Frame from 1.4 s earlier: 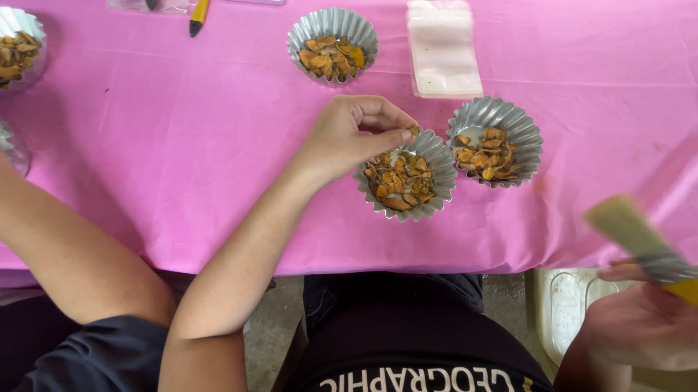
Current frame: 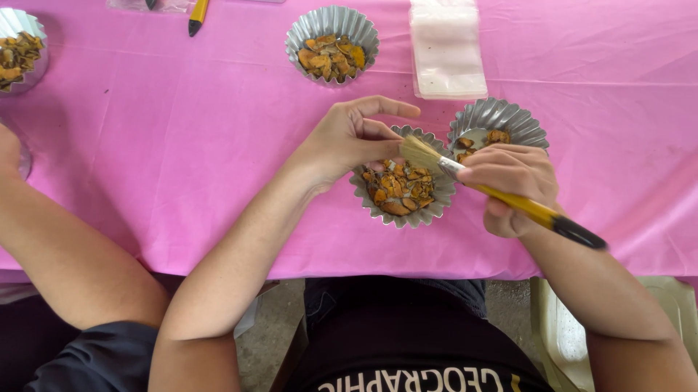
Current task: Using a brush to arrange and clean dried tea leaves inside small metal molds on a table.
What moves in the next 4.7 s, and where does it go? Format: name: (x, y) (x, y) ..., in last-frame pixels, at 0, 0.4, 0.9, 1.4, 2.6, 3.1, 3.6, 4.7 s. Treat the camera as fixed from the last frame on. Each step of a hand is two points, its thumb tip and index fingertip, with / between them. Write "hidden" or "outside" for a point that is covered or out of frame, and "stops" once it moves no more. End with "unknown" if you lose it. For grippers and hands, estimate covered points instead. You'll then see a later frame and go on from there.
yellow-handled paintbrush: (496, 192) (484, 176) (494, 190) (483, 189) (514, 148) (523, 129) (492, 189) (460, 185)
small dried orange-brown tea piece: hidden (411, 140) (410, 142) (410, 143) (425, 164) (428, 145) (410, 129) (405, 132)
left hand: (403, 152)/(413, 118) (399, 150)/(406, 110) (400, 153)/(410, 116) (398, 152)/(409, 123) (416, 166)/(424, 147) (420, 149)/(426, 137) (400, 127)/(405, 123) (397, 126)/(398, 135)
right hand: (501, 215)/(464, 174) (493, 202)/(462, 167) (496, 214)/(461, 170) (484, 206)/(458, 175) (436, 165)/(450, 179) (456, 160)/(472, 152) (507, 224)/(463, 163) (455, 201)/(442, 178)

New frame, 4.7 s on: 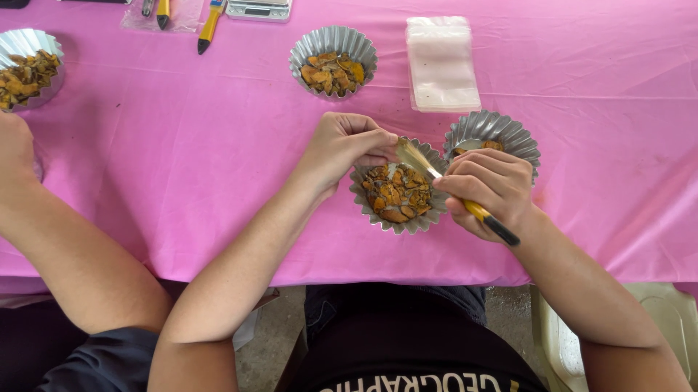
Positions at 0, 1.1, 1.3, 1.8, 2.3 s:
yellow-handled paintbrush: (455, 191) (465, 206) (452, 201) (464, 193) (463, 212)
small dried orange-brown tea piece: (401, 142) (403, 145) (403, 145) (408, 150) (407, 154)
left hand: (394, 136)/(395, 145) (395, 140)/(397, 150) (395, 140)/(396, 150) (400, 143)/(402, 149) (401, 149)/(404, 150)
right hand: (450, 206)/(437, 184) (460, 223)/(442, 190) (448, 216)/(435, 192) (460, 214)/(442, 185) (467, 230)/(435, 198)

